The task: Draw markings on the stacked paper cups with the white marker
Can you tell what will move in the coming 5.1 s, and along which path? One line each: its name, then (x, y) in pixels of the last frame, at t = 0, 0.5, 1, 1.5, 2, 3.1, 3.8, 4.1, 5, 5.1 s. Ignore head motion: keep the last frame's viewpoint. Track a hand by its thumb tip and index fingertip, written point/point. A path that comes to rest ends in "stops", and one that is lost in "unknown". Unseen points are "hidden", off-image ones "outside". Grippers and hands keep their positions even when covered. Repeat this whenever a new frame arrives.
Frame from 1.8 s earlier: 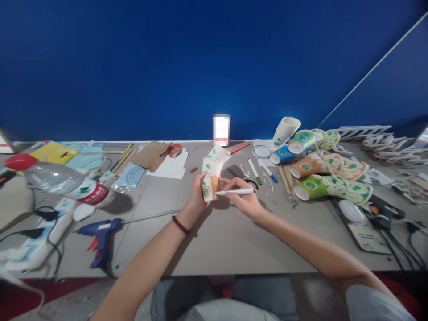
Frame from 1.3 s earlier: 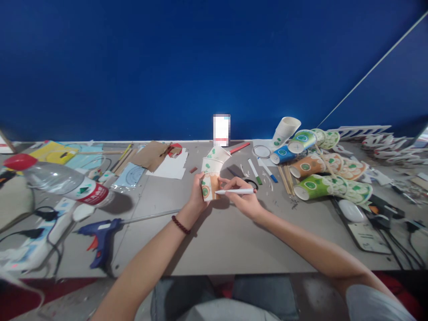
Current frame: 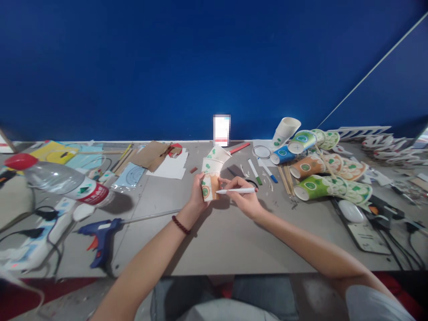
white marker: (237, 191) (237, 191) (238, 191) (237, 191) (241, 187) (238, 181) (238, 186) (239, 185) (235, 191) (234, 191)
right hand: (227, 193)/(229, 193) (227, 191)/(230, 191) (227, 192)/(230, 192) (226, 192)/(229, 192) (229, 185)/(231, 187) (227, 181)/(227, 180) (227, 187)/(229, 188) (228, 185)/(229, 185) (224, 193)/(226, 193) (224, 193)/(226, 192)

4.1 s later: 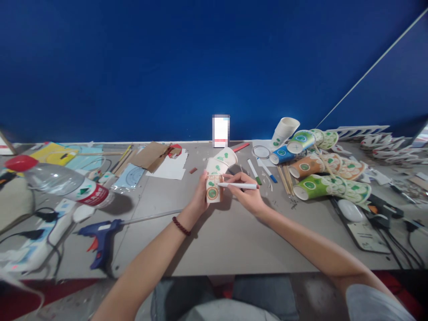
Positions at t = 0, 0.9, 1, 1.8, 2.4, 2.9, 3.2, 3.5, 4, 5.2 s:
white marker: (239, 185) (234, 192) (234, 192) (234, 193) (235, 191) (235, 191) (235, 192) (234, 195) (235, 193) (236, 192)
right hand: (227, 185)/(229, 185) (224, 193)/(226, 193) (224, 194)/(225, 192) (224, 194)/(225, 195) (225, 193)/(226, 193) (225, 193)/(226, 193) (225, 193)/(226, 193) (225, 196)/(227, 199) (225, 195)/(227, 195) (225, 194)/(227, 195)

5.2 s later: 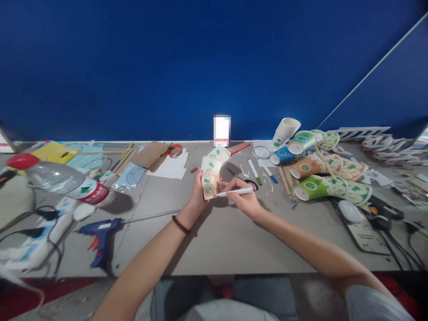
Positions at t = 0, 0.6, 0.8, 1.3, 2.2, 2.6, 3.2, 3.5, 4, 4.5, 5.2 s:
white marker: (236, 192) (240, 183) (239, 183) (238, 182) (238, 185) (238, 185) (239, 188) (239, 188) (240, 187) (240, 184) (240, 182)
right hand: (226, 194)/(228, 195) (229, 182)/(230, 183) (227, 183)/(228, 181) (228, 182)/(227, 180) (228, 185)/(229, 185) (229, 185)/(229, 186) (229, 187)/(231, 189) (228, 188)/(231, 190) (229, 187)/(232, 189) (229, 182)/(231, 184) (229, 182)/(230, 181)

